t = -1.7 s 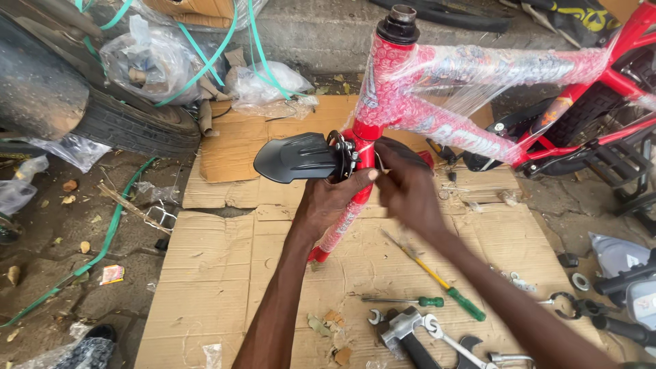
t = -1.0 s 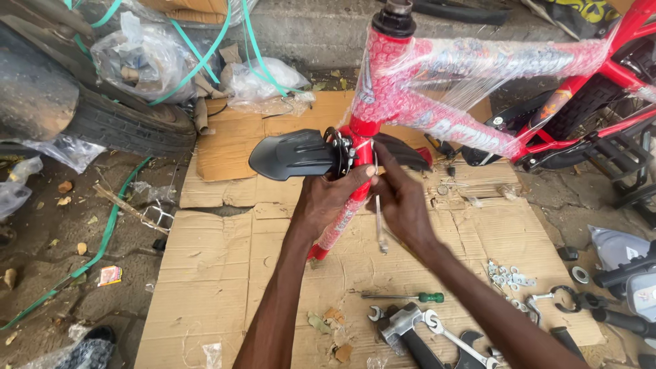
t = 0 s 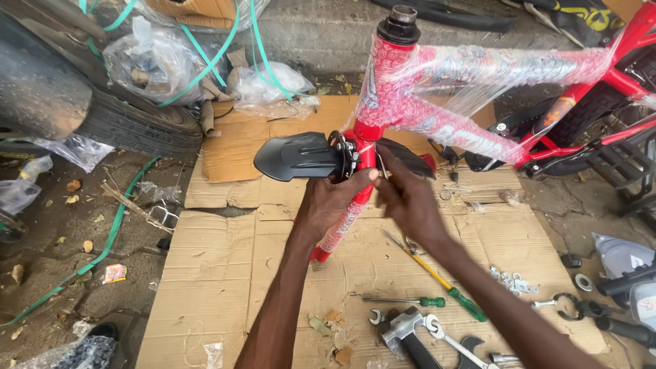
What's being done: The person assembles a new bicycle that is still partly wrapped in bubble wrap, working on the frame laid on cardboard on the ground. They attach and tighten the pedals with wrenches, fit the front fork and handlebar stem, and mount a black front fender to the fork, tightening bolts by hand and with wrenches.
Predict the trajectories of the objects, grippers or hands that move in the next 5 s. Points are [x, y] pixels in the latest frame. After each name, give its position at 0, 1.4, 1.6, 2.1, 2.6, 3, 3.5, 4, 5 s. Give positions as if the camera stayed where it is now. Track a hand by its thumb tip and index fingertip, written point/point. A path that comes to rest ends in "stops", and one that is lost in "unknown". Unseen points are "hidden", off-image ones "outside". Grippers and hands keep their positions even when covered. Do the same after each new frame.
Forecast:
silver socket wrench: [393, 198] [442, 164] [421, 196] [408, 219] [424, 198] [410, 242] [435, 196] hidden hidden
left hand: [374, 172]/[363, 154] [373, 172]/[362, 158] [372, 173]/[362, 163] [376, 171]/[368, 157] [376, 172]/[369, 164] [376, 172]/[369, 159] [378, 171]/[369, 161] [376, 172]/[369, 168] [375, 172]/[370, 155]
right hand: [377, 183]/[379, 145] [392, 155]/[385, 162] [390, 170]/[381, 144] [377, 169]/[370, 138] [389, 166]/[379, 143] [379, 167]/[377, 136] [391, 162]/[381, 144] [376, 167]/[373, 139] [381, 169]/[376, 141]

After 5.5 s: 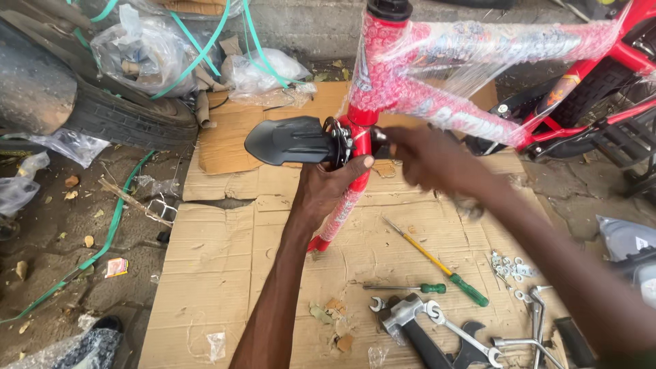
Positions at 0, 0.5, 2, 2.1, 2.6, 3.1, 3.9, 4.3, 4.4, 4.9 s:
silver socket wrench: [436, 180] [387, 207] hidden hidden hidden hidden [429, 179] [410, 164] [405, 160] [383, 142]
left hand: [373, 157]/[362, 146] [370, 160]/[365, 153] [359, 187]/[324, 137] [357, 187]/[319, 139] [358, 188]/[319, 139] [350, 179]/[326, 148] [352, 181]/[325, 145] stops
right hand: [390, 151]/[382, 140] [376, 165]/[375, 129] [377, 158]/[373, 131] [377, 157]/[373, 129] [375, 157]/[374, 130] [377, 160]/[377, 130] [388, 148]/[377, 127] [379, 160]/[377, 125] [383, 152]/[378, 123] [388, 159]/[386, 133]

